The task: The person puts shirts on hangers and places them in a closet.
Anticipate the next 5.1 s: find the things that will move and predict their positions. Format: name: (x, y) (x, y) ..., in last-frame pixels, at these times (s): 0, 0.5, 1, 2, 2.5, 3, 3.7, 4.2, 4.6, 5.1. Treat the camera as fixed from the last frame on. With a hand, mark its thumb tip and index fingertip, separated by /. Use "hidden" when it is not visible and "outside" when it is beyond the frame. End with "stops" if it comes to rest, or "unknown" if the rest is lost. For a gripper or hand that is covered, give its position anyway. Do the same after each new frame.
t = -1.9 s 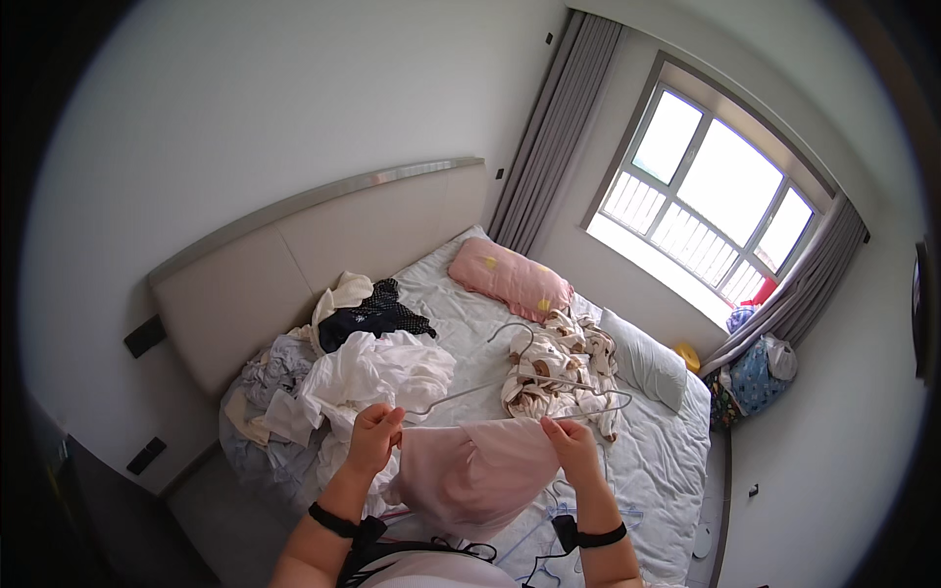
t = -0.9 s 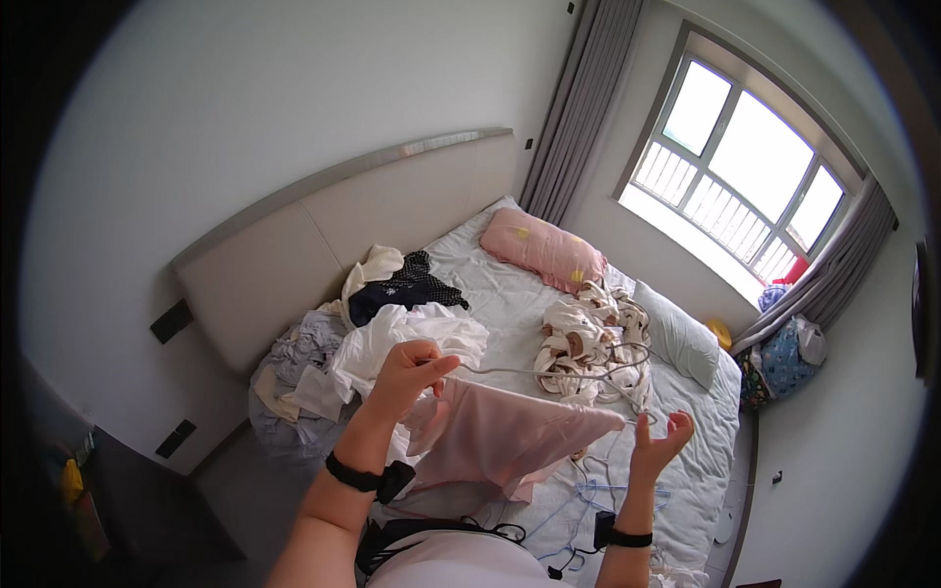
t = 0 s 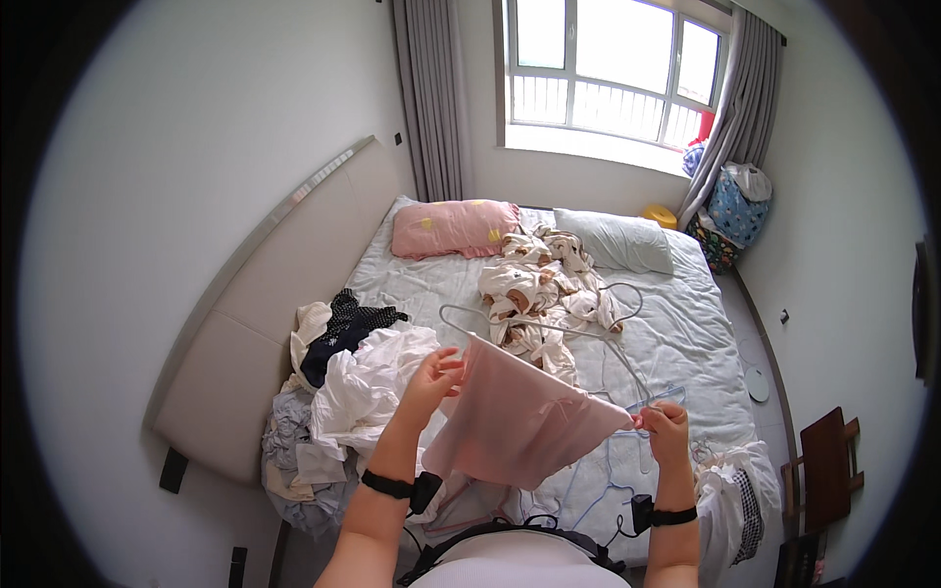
pink camisole: (518, 422) (504, 429) (485, 422) (554, 417) (553, 430) (529, 437) (514, 437) (516, 389) (540, 371) (589, 385)
gray wire hanger: (588, 338) (549, 356) (534, 356) (631, 370) (628, 382) (593, 386) (574, 397) (597, 341) (625, 324) (676, 353)
sheer white collared shirt: (356, 404) (356, 404) (370, 417) (411, 454) (428, 450) (390, 439) (382, 441) (344, 413) (331, 410) (446, 418)
left hand: (472, 377)/(471, 361) (424, 426)/(422, 423) (346, 421)/(324, 423) (361, 462)/(353, 461) (406, 465)/(387, 462) (328, 427)/(332, 424) (417, 464)/(413, 459) (449, 454)/(455, 446) (501, 435)/(503, 423) (398, 385)/(402, 373)
right hand: (649, 415)/(655, 431) (605, 428)/(612, 442) (578, 431)/(579, 435) (639, 435)/(638, 440) (642, 464)/(639, 473) (612, 463)/(611, 475) (596, 471)/(596, 483) (611, 425)/(610, 440) (639, 412)/(636, 428) (674, 442)/(669, 455)

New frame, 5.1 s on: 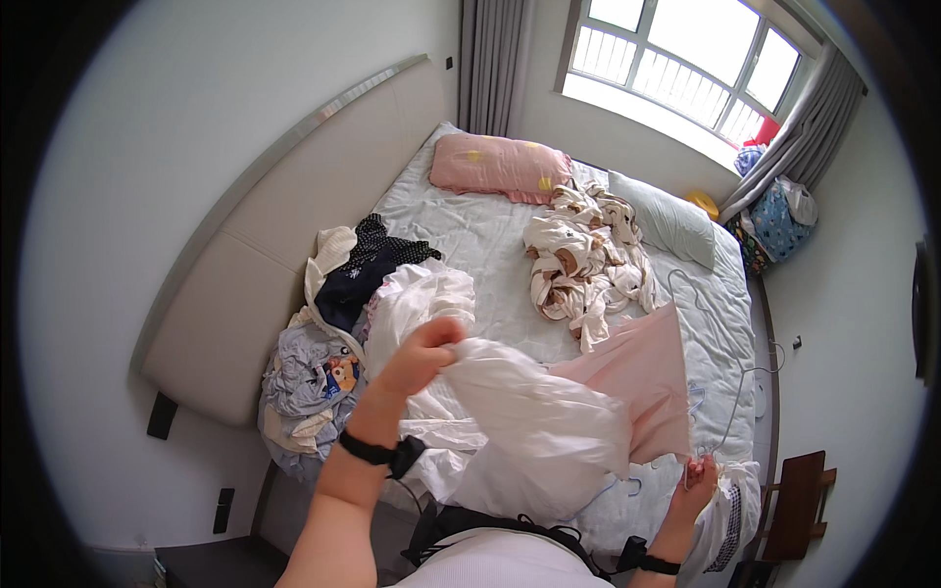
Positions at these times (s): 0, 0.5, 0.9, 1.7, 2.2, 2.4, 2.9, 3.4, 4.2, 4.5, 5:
pink camisole: (644, 382) (596, 400) (577, 405) (551, 402) (567, 418) (584, 425) (590, 451) (547, 451) (524, 440) (542, 451) (603, 482)
gray wire hanger: (735, 372) (692, 368) (670, 370) (627, 362) (647, 387) (678, 402) (678, 422) (620, 402) (576, 406) (573, 418) (630, 443)
sheer white collared shirt: (529, 426) (448, 432) (445, 434) (439, 443) (436, 437) (437, 437) (441, 441) (435, 453) (436, 454) (444, 466) (459, 474)
left hand: (453, 362)/(461, 349) (462, 429)/(465, 410) (441, 458)/(443, 453) (424, 476)/(431, 471) (494, 470)/(493, 443) (493, 454)/(488, 436) (469, 511)/(472, 499) (428, 455)/(422, 447) (385, 398)/(384, 397) (403, 438)/(401, 422) (419, 396)/(430, 407)
right hand: (712, 459)/(705, 471) (681, 455)/(674, 467) (670, 461)/(665, 475) (634, 446)/(632, 460) (650, 471)/(647, 483) (672, 490)/(668, 503) (678, 507)/(674, 521) (650, 485)/(653, 499) (617, 482)/(622, 497) (629, 489)/(633, 503) (680, 503)/(679, 514)

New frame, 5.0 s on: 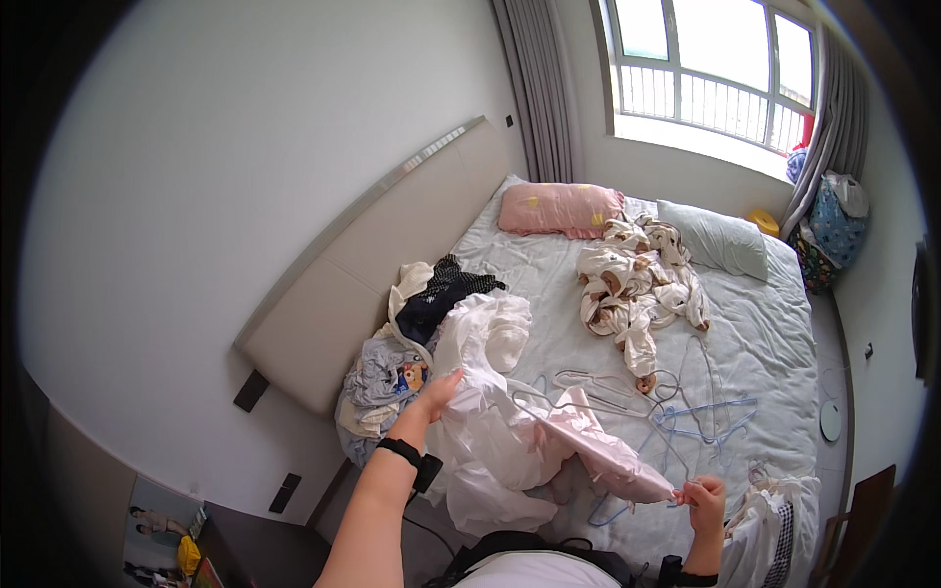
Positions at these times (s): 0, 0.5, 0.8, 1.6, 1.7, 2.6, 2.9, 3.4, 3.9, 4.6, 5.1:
pink camisole: (606, 453) (585, 461) (578, 454) (559, 479) (548, 486) (477, 440) (467, 433) (467, 425) (476, 412) (520, 440) (545, 414)
gray wire hanger: (632, 415) (602, 423) (589, 406) (447, 352) (429, 368) (420, 317) (455, 316) (453, 306) (445, 286) (543, 328) (578, 311)
sheer white collared shirt: (488, 448) (506, 438) (505, 455) (441, 439) (430, 438) (444, 361) (466, 353) (486, 348) (487, 374) (519, 395) (525, 389)
left hand: (459, 374)/(471, 388) (502, 353)/(507, 363) (531, 388)/(514, 375) (419, 361)/(413, 344) (401, 366)/(393, 349) (371, 343)/(366, 333) (395, 340)/(387, 339) (406, 340)/(388, 347) (393, 331)/(385, 334) (472, 355)/(464, 353) (435, 309)/(442, 327)
right hand: (690, 485)/(688, 498) (660, 484)/(659, 497) (648, 475)/(647, 488) (525, 419)/(527, 393) (514, 424)/(515, 407) (581, 307)/(579, 295) (610, 283)/(605, 277) (592, 264)/(585, 256) (504, 377)/(504, 357) (583, 344)/(583, 329) (627, 325)/(619, 306)

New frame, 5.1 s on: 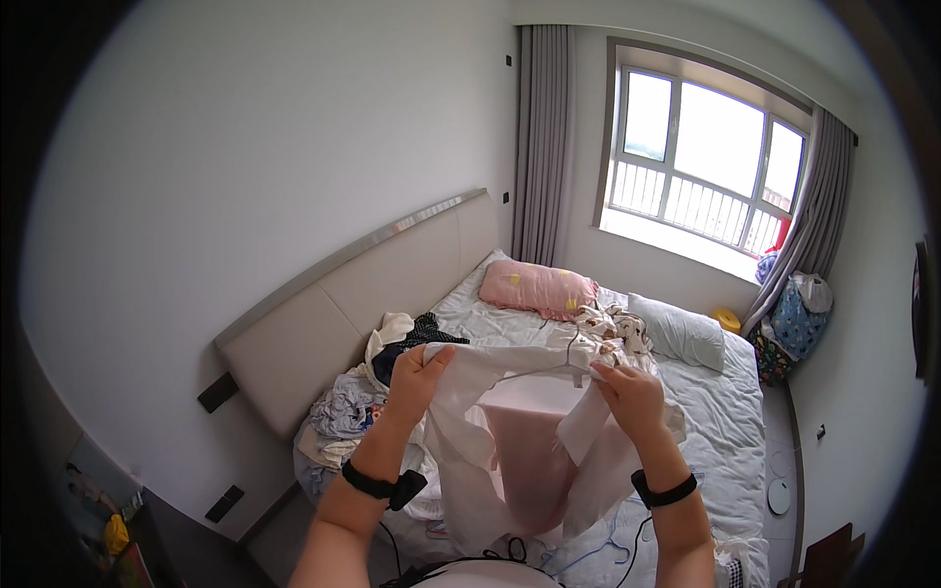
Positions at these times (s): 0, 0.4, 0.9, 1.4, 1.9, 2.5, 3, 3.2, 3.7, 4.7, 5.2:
pink camisole: (529, 448) (543, 454) (580, 451) (615, 479) (577, 492) (594, 485) (662, 514) (696, 547) hidden hidden hidden
gray wire hanger: (566, 367) (620, 336) (679, 319) (645, 376) (574, 383) (582, 381) (727, 418) (783, 463) hidden (798, 561) (700, 552)
sheer white collared shirt: (515, 426) (538, 409) (584, 406) (589, 469) (591, 479) (587, 470) (636, 487) (679, 515) outside outside (730, 587)
left hand: (450, 349)/(451, 366) (502, 440)/(512, 422) (469, 373)/(464, 376) (570, 410)/(573, 366) (528, 402)/(515, 398) (531, 403)/(526, 392) (555, 439)/(555, 424) (588, 474)/(591, 469) (622, 577)/(624, 578) (650, 541)/(648, 543) (640, 548)/(638, 549)
right hand: (602, 383)/(597, 368) (645, 359)/(646, 342) (699, 345)/(704, 332) (676, 398)/(683, 383) (681, 452)/(697, 447) (705, 434)/(717, 408) (767, 477)/(774, 474) (801, 525)/(805, 525) unknown

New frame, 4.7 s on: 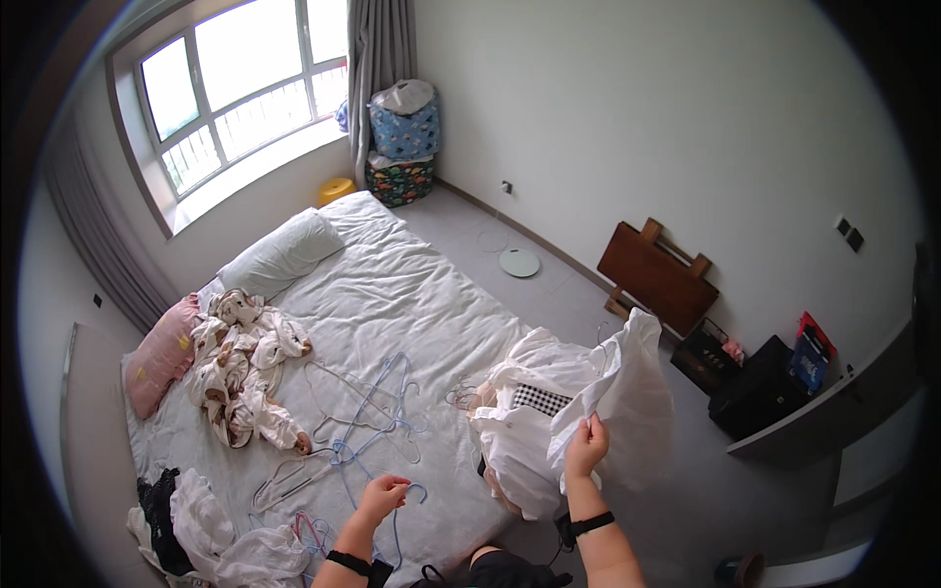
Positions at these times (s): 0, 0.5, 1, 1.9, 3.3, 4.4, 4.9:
gray wire hanger: (600, 345) (489, 409) (496, 413) hidden hidden hidden hidden
sheer white collared shirt: (625, 404) (561, 402) (563, 403) (586, 386) (711, 525) hidden hidden
bunch of peach and white clothes on hangers: (526, 419) (526, 419) (526, 419) (533, 407) (642, 517) hidden hidden
left hand: (408, 488)/(412, 487) (411, 497)/(414, 495) (429, 482)/(432, 481) (488, 448)/(489, 451) (666, 572)/(662, 564) unknown
right hand: (577, 423)/(583, 414) (502, 433)/(513, 425) (494, 429)/(506, 427) (534, 427)/(540, 423) (694, 548)/(691, 546) unknown

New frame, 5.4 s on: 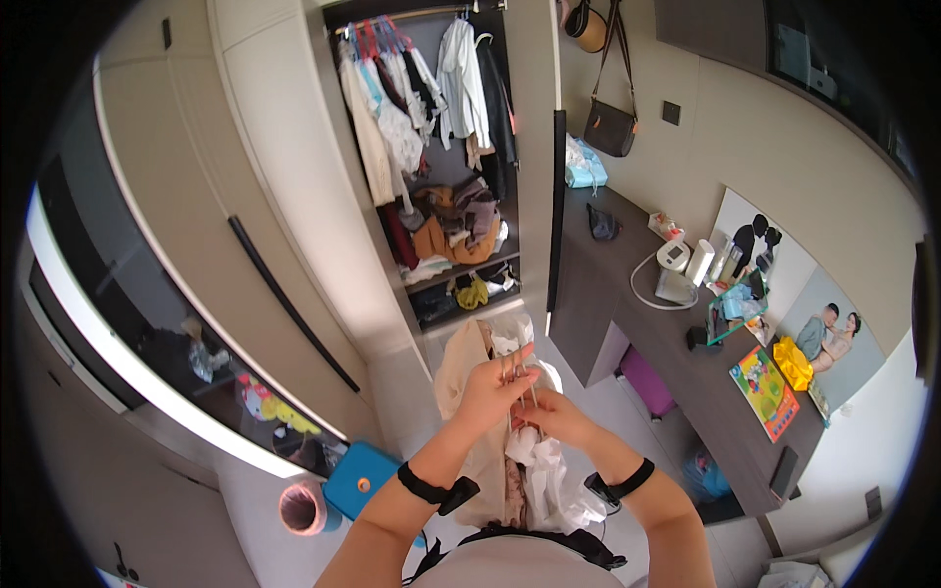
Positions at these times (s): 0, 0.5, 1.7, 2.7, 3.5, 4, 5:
sheer white collared shirt: (551, 463) (564, 297) (489, 209) (489, 104) (458, 57) (459, 58) (451, 26)
bunch of peach and white clothes on hangers: (482, 419) (519, 315) (460, 224) (466, 119) (428, 93) (435, 86) (446, 69)
left hand: (530, 377)/(530, 351) (515, 238)/(516, 244) (493, 223)/(492, 219) (466, 95)/(470, 86) (427, 77)/(429, 70) (432, 79)/(435, 71) (445, 30)/(448, 27)
right hand: (519, 411)/(514, 411) (525, 360)/(547, 352) (478, 240)/(484, 233) (485, 103)/(481, 97) (459, 27)/(455, 27) (455, 27)/(453, 29) (449, 33)/(448, 38)

